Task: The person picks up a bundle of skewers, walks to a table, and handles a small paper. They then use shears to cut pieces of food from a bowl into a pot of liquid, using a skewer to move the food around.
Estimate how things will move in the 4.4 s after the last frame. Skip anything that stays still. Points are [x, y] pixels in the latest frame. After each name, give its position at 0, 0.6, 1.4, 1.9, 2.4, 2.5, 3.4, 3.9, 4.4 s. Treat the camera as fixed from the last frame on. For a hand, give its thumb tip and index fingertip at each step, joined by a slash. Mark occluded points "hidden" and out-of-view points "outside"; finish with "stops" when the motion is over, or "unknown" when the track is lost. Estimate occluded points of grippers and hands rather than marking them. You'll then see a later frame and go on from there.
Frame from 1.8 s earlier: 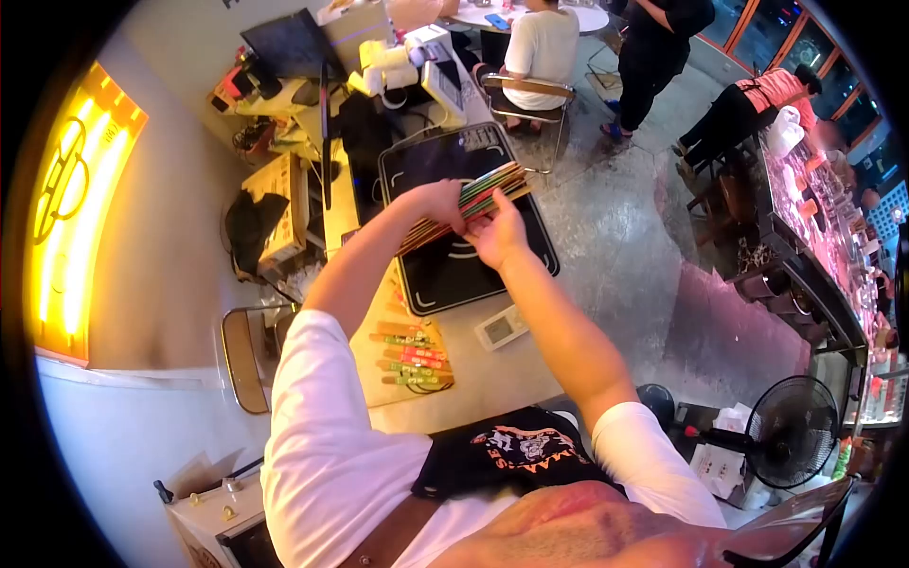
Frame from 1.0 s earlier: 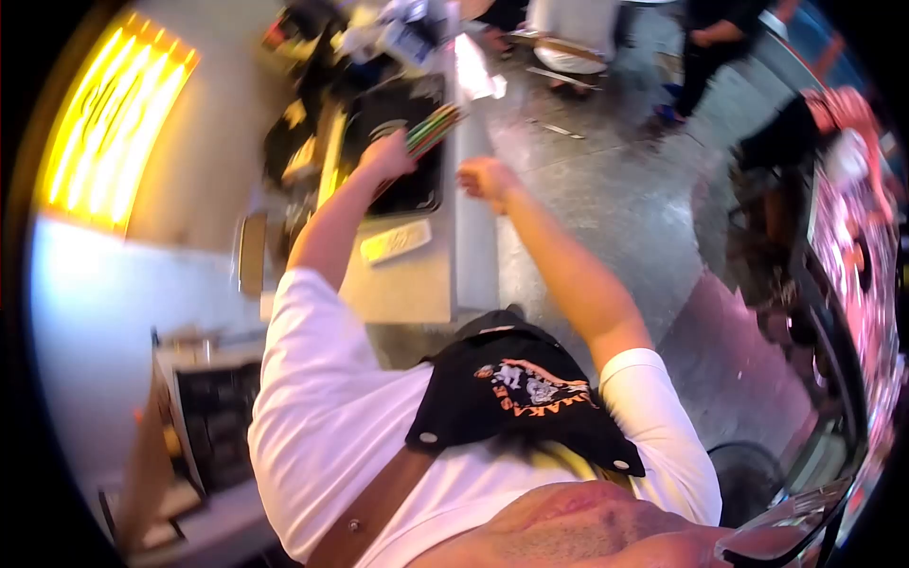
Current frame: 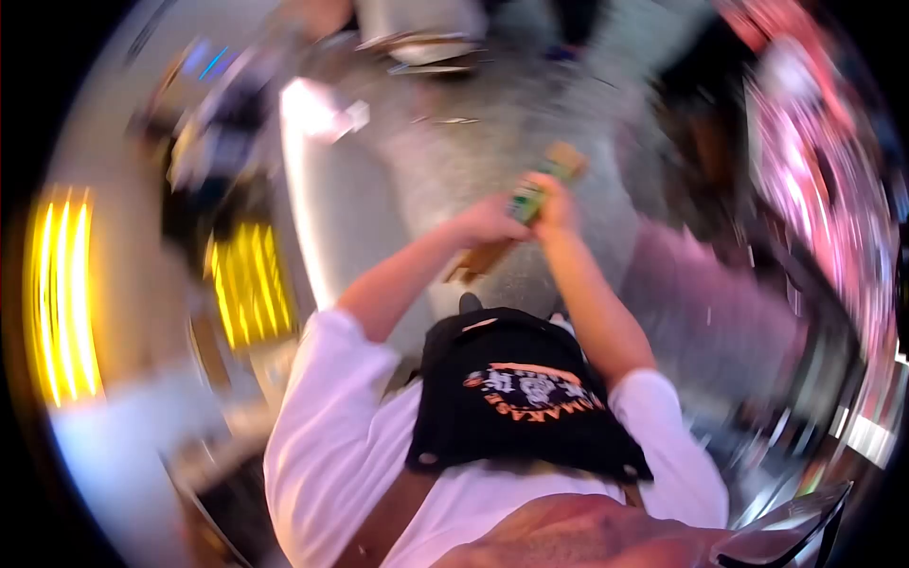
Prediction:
bundle of skewers in colourful wrappers: [520, 210] [253, 349] [279, 337] hidden hidden hidden hidden hidden hidden
small white paper slip: hidden hidden hidden hidden hidden hidden [801, 177] [823, 197] [860, 292]
left hand: [528, 237]/[525, 223] [275, 346]/[257, 324] [284, 333]/[284, 338] [253, 342]/[252, 351] [301, 83]/[302, 75] [436, 72]/[434, 73] [795, 173]/[792, 174] [822, 190]/[820, 189] [862, 284]/[860, 284]
right hand: [536, 174]/[531, 176] [220, 349]/[212, 329] [192, 328]/[193, 314] [459, 209]/[461, 199] [667, 315]/[666, 318] [685, 303]/[683, 305] [784, 345]/[780, 347] [831, 279]/[827, 279] [862, 299]/[860, 300]

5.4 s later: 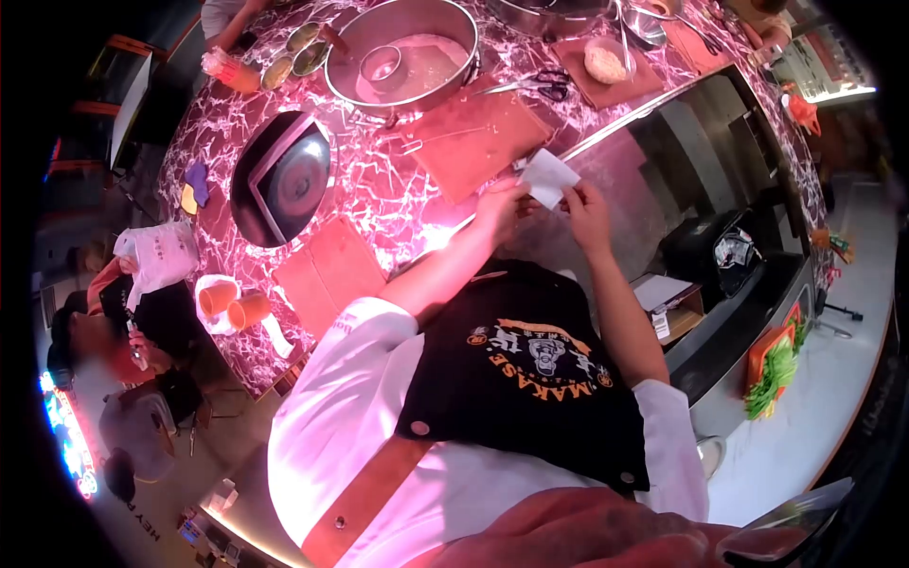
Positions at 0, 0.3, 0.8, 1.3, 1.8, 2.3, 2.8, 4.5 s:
small white paper slip: [548, 177] [492, 135] [495, 107] [460, 140] [425, 162] [422, 176] [440, 164] [445, 164]
strainer basket with wooden handle: hidden outside outside outside outside [412, 31] [408, 48] hidden
left hand: [525, 184]/[532, 183] [478, 146]/[482, 144] [490, 123]/[492, 121] [455, 156]/[455, 153] [418, 181]/[419, 176] [422, 199]/[418, 192] [437, 181]/[437, 179] [610, 487]/[613, 485]
right hand: [564, 190]/[562, 189] [588, 78]/[589, 74] [530, 16]/[542, 23] outside/[582, 2] outside [461, 46]/[473, 51] [467, 127]/[468, 124] [350, 31]/[353, 37]

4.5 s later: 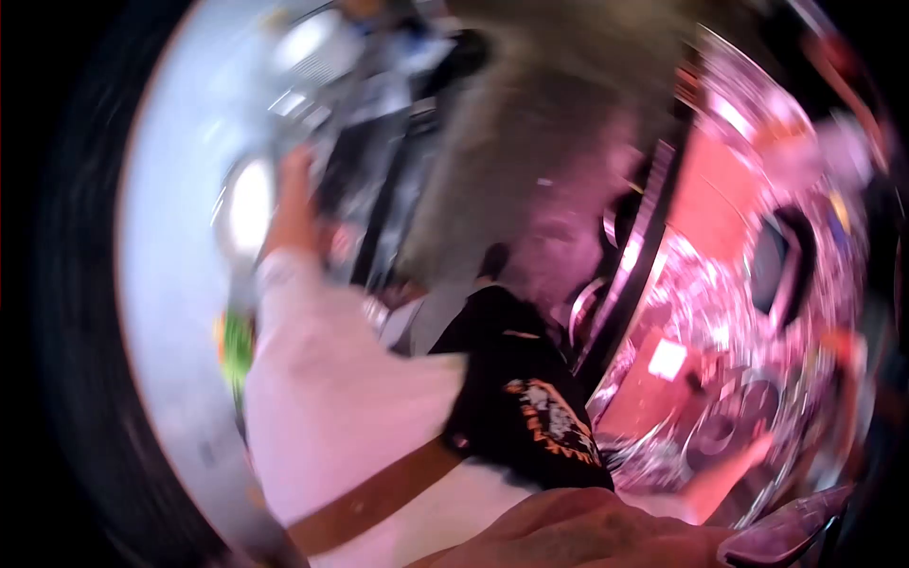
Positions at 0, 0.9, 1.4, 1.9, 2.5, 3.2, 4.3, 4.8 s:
strainer basket with wooden handle: hidden [751, 436] [737, 437] [739, 484] [760, 542] [644, 561] [632, 514] [632, 514]
small steel serving bowl: hidden hidden [403, 149] [694, 461] [722, 532] [699, 509] outside [583, 555]
left hand: [314, 150]/[313, 153] [464, 48]/[465, 46] [375, 174]/[380, 162] [694, 447]/[701, 446] [731, 518]/[730, 520] [706, 494]/[714, 494] outside [579, 557]/[593, 550]
right hand: [769, 429]/[765, 424] [734, 465]/[734, 465] [718, 465]/[715, 466] [677, 520]/[678, 526] [668, 542]/[672, 543] outside outside [547, 547]/[552, 546]

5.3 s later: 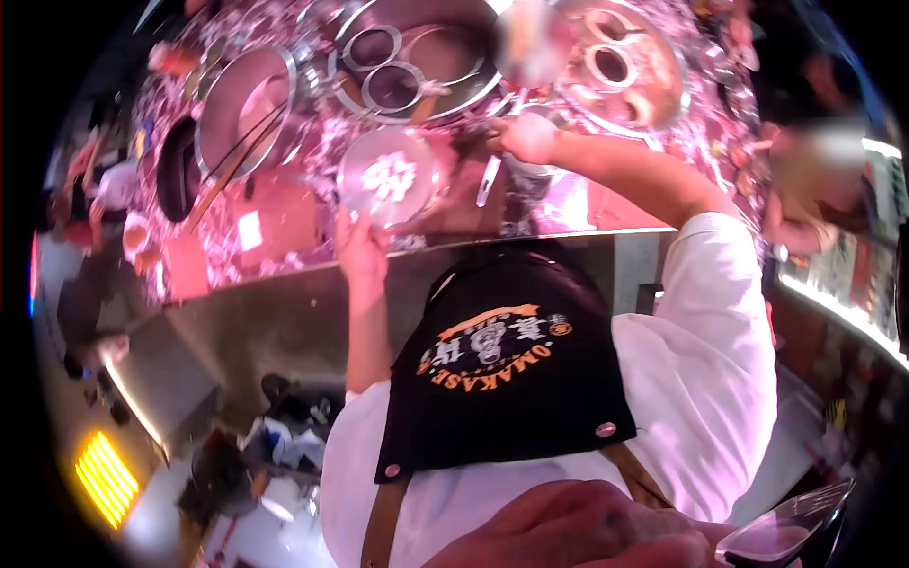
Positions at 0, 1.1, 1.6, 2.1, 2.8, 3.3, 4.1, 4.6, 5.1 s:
small steel serving bowl: [388, 177] [633, 81] [663, 68] outside outside hidden hidden hidden hidden
steel ladle: [523, 88] [671, 90] [672, 65] [696, 3] [665, 112] [545, 80] [510, 77] [490, 76] hidden
left hand: [364, 209]/[353, 190] [618, 85]/[607, 72] [647, 70]/[642, 56] outside outside [674, 2]/outside [390, 140]/[393, 138] [385, 147]/[386, 146] [339, 311]/[343, 316]
right hand: [510, 151]/[503, 150] [728, 124]/[720, 114] [730, 105]/[721, 93] [746, 70]/[742, 54] [728, 167]/[718, 155] [645, 130]/[636, 118] [600, 276]/[605, 259] [656, 324]/[651, 326] [653, 314]/[646, 320]

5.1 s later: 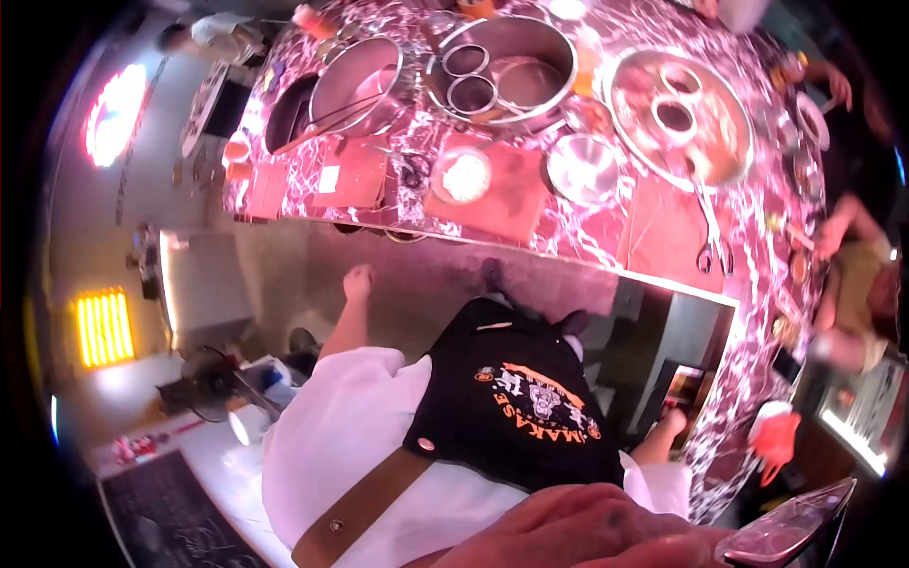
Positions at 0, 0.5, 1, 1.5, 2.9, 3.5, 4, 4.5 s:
pair of wrapped wooden chopsticks: [676, 398] [464, 5] outside hidden hidden hidden hidden hidden
empty clear plastic bowl: hidden hidden hidden hidden hidden [336, 205] [394, 164] [398, 206]
clear bowl of noodles: [463, 175] [463, 175] [463, 175] [463, 175] [463, 175] [463, 175] [467, 178] [412, 118]
left hand: [370, 268]/[371, 274] [372, 284]/[376, 289] [368, 393]/[371, 393] [281, 438]/[291, 439] [244, 492]/[248, 503] [319, 206]/[338, 199] [372, 163]/[397, 164] [375, 197]/[401, 200]
right hand: [674, 399]/[665, 403] [492, 57]/[503, 67] outside [314, 36]/[316, 30] [300, 304]/[301, 297] [372, 183]/[378, 176] [480, 193]/[483, 199] [435, 147]/[435, 147]

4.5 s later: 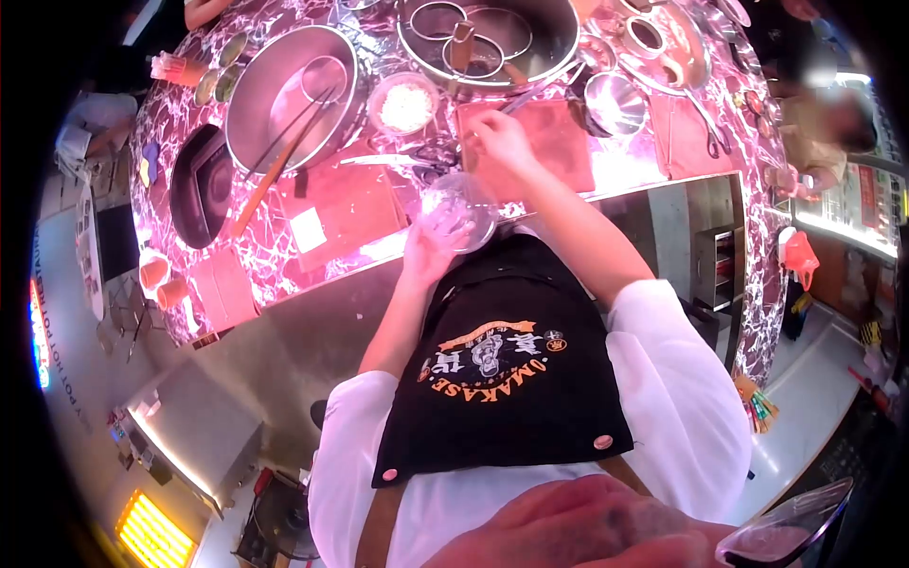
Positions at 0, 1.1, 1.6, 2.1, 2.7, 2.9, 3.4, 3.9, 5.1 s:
empty clear plastic bowl: [459, 212] [553, 130] stops
black-handled kitchen shears: [713, 132] [713, 132] [709, 124] [705, 129] [707, 127] [711, 128] [690, 100] [671, 79] [676, 85]
thin metal skewer: hidden hidden hidden hidden [508, 63] [524, 60] [523, 37] hidden [533, 19]
left hand: [418, 215]/[447, 203] [648, 147]/[641, 147] [666, 148]/[661, 150] [543, 36]/[537, 36] [508, 51]/[505, 54] [511, 54]/[508, 59] [500, 37]/[508, 38] [506, 30]/[504, 31] [532, 35]/[533, 32]
right hand: [474, 126]/[470, 126] [660, 131]/[663, 134] [711, 134]/[714, 130] [711, 149]/[716, 136] [717, 144]/[719, 135] [721, 146]/[721, 134] [702, 117]/[696, 98] [691, 99]/[683, 76] [689, 104]/[685, 83]

